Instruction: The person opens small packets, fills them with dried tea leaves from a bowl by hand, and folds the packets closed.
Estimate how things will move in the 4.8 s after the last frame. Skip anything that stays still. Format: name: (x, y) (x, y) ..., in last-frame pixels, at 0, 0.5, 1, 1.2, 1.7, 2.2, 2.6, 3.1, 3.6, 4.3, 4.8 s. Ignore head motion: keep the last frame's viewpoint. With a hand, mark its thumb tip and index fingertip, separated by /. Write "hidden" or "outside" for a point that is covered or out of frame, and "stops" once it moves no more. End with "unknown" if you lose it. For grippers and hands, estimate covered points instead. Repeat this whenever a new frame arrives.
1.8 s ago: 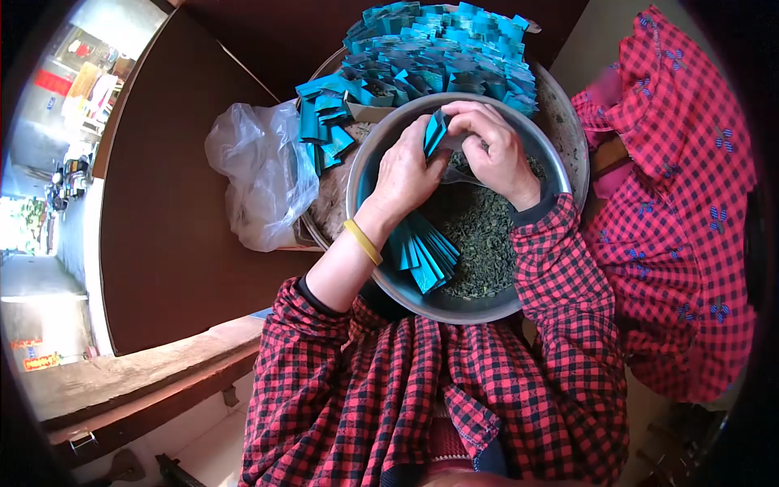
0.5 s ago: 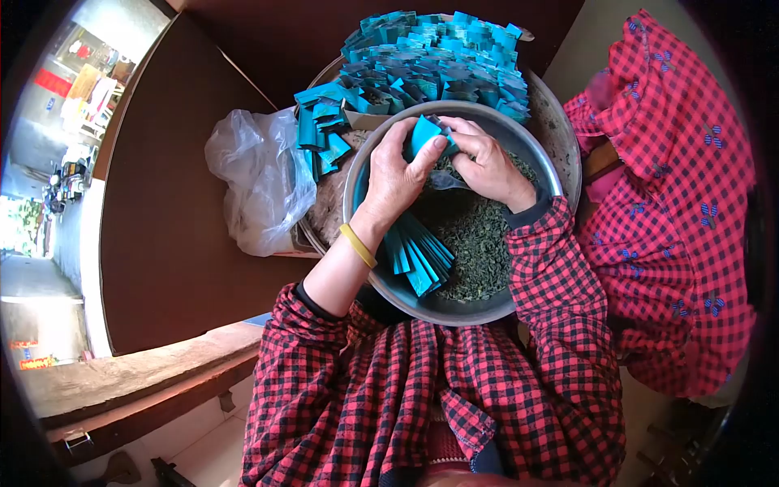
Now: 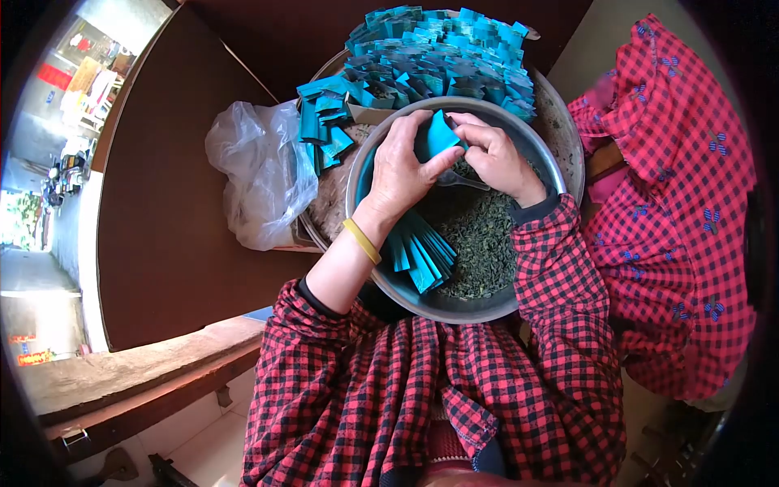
clear plastic spoon: (455, 179) (455, 179) (454, 153) (456, 151) (460, 137) (466, 119) (466, 114) (462, 119) (457, 124) (456, 128) (455, 130)
right hand: (467, 148)/(447, 137) (467, 151)/(459, 143) (474, 149)/(467, 143) (470, 150)/(465, 143) (437, 144)/(432, 152) (486, 107)/(481, 108) (485, 112)/(482, 103) (439, 160)/(432, 157) (485, 113)/(477, 109) (440, 170)/(433, 166) (491, 113)/(484, 108)

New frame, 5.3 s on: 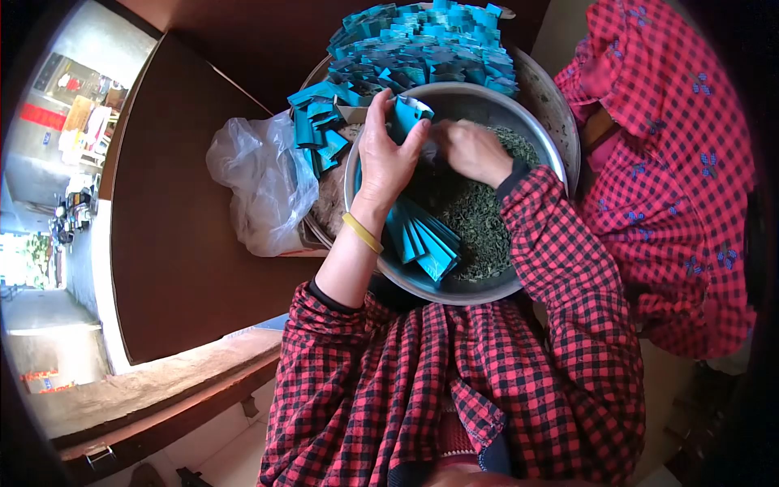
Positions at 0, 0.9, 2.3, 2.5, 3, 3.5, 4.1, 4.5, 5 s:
teal tea packet: (409, 117) (408, 117) (375, 80) (353, 92) (374, 96) hidden hidden hidden hidden
teal tea packet: hidden hidden hidden hidden hidden hidden (433, 224) (466, 153) (449, 134)
clear plastic spoon: (431, 150) (445, 97) (448, 151) (447, 154) (438, 159) (428, 164) (434, 159) hidden hidden
left hand: (426, 126)/(387, 92) (424, 125)/(390, 90) (439, 157)/(438, 144) (440, 185)/(437, 176) (436, 180)/(435, 176) (407, 152)/(407, 154) (421, 156)/(416, 150) (460, 166)/(444, 136) (455, 150)/(432, 131)
right hand: (445, 135)/(443, 129) (471, 94)/(470, 89) (398, 66)/(402, 51) (366, 77)/(363, 65) (393, 91)/(387, 80) (419, 214)/(425, 211) (434, 224)/(432, 218) (461, 134)/(453, 130) (479, 95)/(461, 100)

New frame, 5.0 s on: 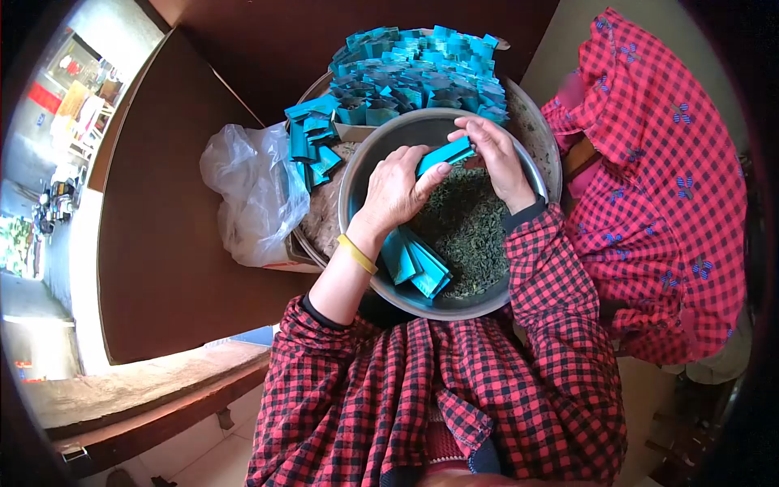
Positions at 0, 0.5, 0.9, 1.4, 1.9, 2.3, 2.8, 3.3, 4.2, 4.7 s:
teal tea packet: (444, 156) (442, 156) (439, 156) (436, 158) (443, 161) (430, 147) (415, 142) (413, 139) (421, 145) (420, 146)
left hand: (450, 171)/(428, 153) (452, 173)/(426, 148) (452, 172)/(428, 150) (446, 164)/(433, 152) (450, 183)/(436, 137) (446, 174)/(419, 135) (440, 163)/(406, 128) (437, 159)/(406, 124) (433, 171)/(407, 136) (433, 171)/(405, 137)
right hand: (475, 121)/(457, 124) (465, 133)/(448, 130) (456, 141)/(445, 131) (440, 164)/(438, 142) (441, 158)/(441, 148) (454, 142)/(451, 136) (425, 193)/(424, 184) (439, 173)/(429, 161) (488, 121)/(481, 121) (475, 133)/(473, 125)

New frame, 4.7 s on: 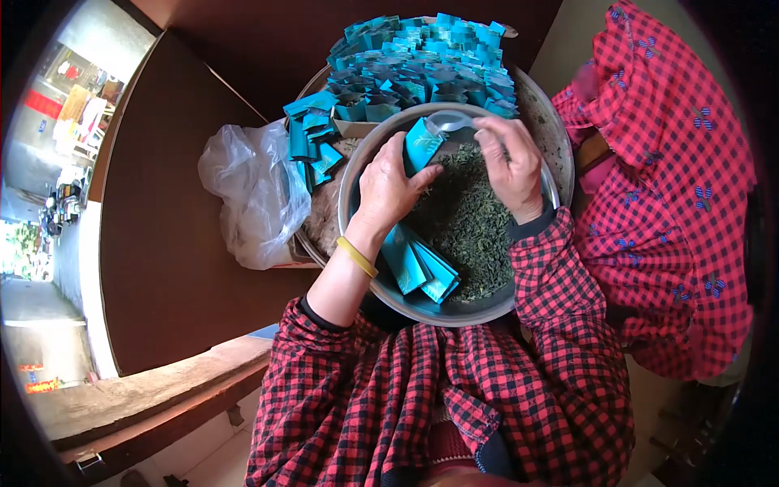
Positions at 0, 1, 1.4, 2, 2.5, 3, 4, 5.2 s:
teal tea packet: (422, 145) (422, 150) (417, 143) (417, 144) (417, 144) (422, 147) (431, 148) (448, 142)
clear plastic spoon: (454, 122) (456, 132) (455, 133) (452, 134) (460, 128) (467, 123) hidden (440, 202)
right hand: (481, 133)/(479, 124) (485, 134)/(481, 123) (438, 198)/(445, 199) (490, 130)/(483, 123) (430, 206)/(434, 204) (503, 119)/(493, 116) (419, 207)/(419, 163) (455, 160)/(460, 138)

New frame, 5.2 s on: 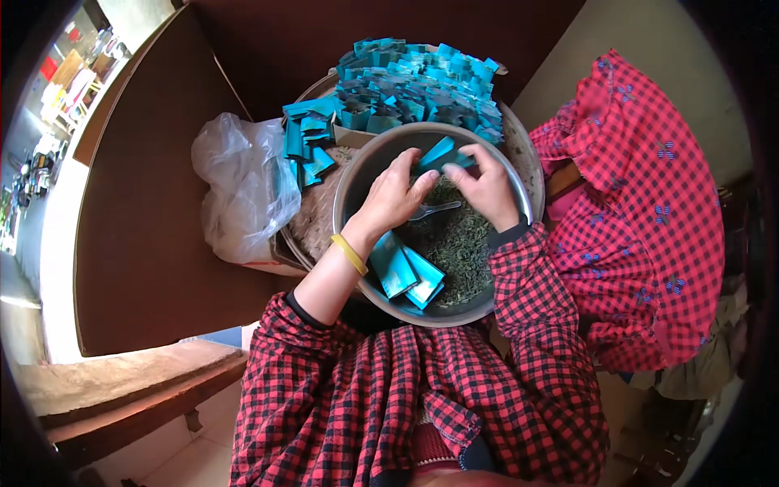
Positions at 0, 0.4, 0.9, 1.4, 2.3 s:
teal tea packet: (443, 157) (473, 112) (450, 119) hidden hidden
clear plastic spoon: (430, 211) (441, 209) (435, 206) (432, 160) (377, 213)
metal bowl of tea leaves: (433, 224) (433, 224) (433, 224) (433, 224) (389, 221)
stack of flat teal packets: (405, 270) (405, 270) (405, 270) (405, 270) (360, 272)
left hand: (433, 177)/(421, 155) (433, 218)/(425, 200) (416, 222)/(418, 218) (416, 186)/(418, 176) (366, 196)/(361, 179)
right hand: (447, 174)/(454, 155) (478, 116)/(489, 107) (457, 130)/(461, 111) (430, 167)/(423, 170) (513, 210)/(514, 197)

